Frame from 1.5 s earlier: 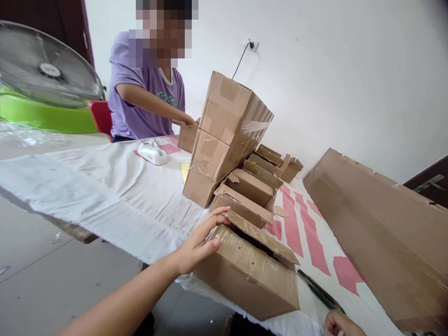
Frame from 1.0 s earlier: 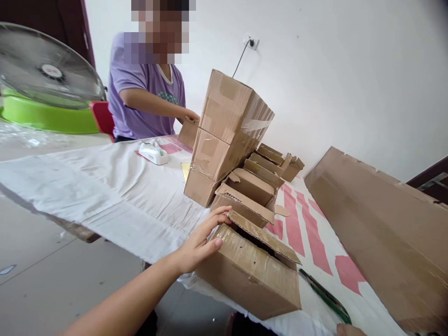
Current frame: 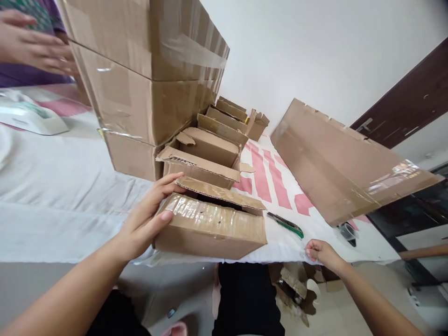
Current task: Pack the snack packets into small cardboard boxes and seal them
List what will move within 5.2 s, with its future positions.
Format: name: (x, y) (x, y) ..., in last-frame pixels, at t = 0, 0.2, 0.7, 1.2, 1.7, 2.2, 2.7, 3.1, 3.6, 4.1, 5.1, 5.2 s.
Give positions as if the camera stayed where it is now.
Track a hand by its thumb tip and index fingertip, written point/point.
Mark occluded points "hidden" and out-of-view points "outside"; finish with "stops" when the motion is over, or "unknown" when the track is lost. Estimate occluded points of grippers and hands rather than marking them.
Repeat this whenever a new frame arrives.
right hand: (305, 252)/(308, 254) (303, 255)/(304, 254) (307, 257)/(301, 252) (305, 252)/(302, 255) (302, 267)/(295, 255) (302, 263)/(301, 269) (296, 259)/(293, 259) (308, 253)/(304, 251) (306, 257)/(304, 254) (306, 257)/(303, 254) (309, 260)/(307, 263) (310, 259)/(307, 263)

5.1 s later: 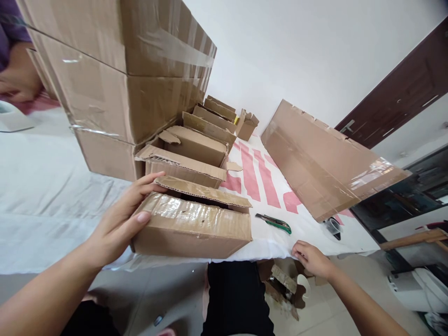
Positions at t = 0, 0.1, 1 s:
right hand: (297, 254)/(294, 258) (297, 254)/(294, 258) (291, 248)/(292, 247)

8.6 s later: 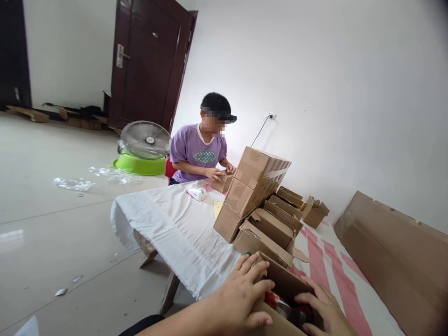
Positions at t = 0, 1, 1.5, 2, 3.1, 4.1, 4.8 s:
brown cardboard box with tabbed flaps: (280, 301) (280, 308) (263, 285) (260, 290) (260, 290) (260, 290) (267, 291)
red snack packet: (279, 304) (291, 300) (305, 238) (293, 210) hidden outside (259, 319)
left hand: (276, 335)/(277, 289) (253, 332)/(254, 243) (226, 286)/(238, 231) (239, 218)/(245, 205) unknown
right hand: (302, 326)/(295, 298) (319, 302)/(314, 298) (330, 239)/(327, 236) (314, 208)/(313, 207) unknown

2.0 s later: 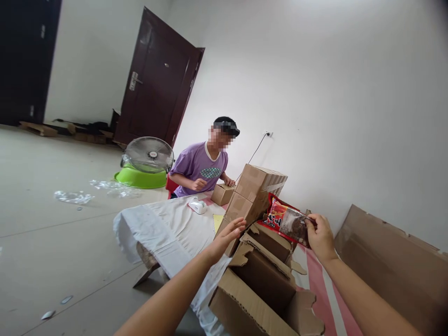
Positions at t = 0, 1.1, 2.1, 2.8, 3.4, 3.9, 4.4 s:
brown cardboard box with tabbed flaps: (259, 297) (259, 297) (259, 297) (267, 304) (273, 282) (268, 265) (267, 250)
red snack packet: (288, 221) hidden outside (257, 323) (257, 305) (258, 292) (254, 275)

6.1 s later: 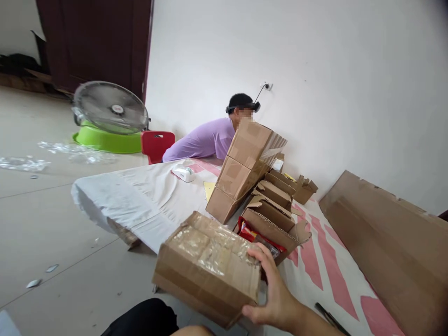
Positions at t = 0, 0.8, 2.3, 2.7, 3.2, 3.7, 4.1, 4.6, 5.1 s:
tape-covered small cardboard box: (209, 269) (278, 299) stops
green utility knife: (332, 319) (335, 329) (316, 264) (315, 266) (341, 288) outside outside outside hidden
right hand: (245, 311)/(249, 252) (330, 329)/(322, 313) (292, 273)/(273, 266) (287, 273)/(270, 266) (335, 289)/(317, 276) (326, 302)/(315, 293) (285, 263)/(276, 263) (305, 273)/(300, 274) (285, 263)/(283, 269)

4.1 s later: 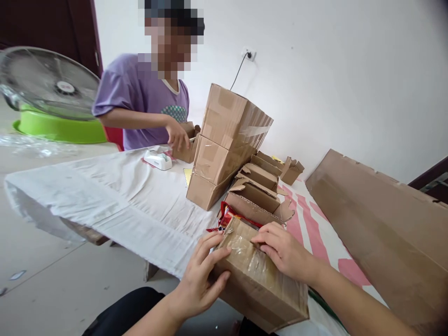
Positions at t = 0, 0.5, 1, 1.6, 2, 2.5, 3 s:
right hand: (265, 244)/(256, 245) (285, 251)/(280, 253) (265, 245)/(263, 251) (264, 245)/(262, 251) (273, 255)/(273, 263) (285, 260)/(281, 263) (265, 248)/(262, 254)

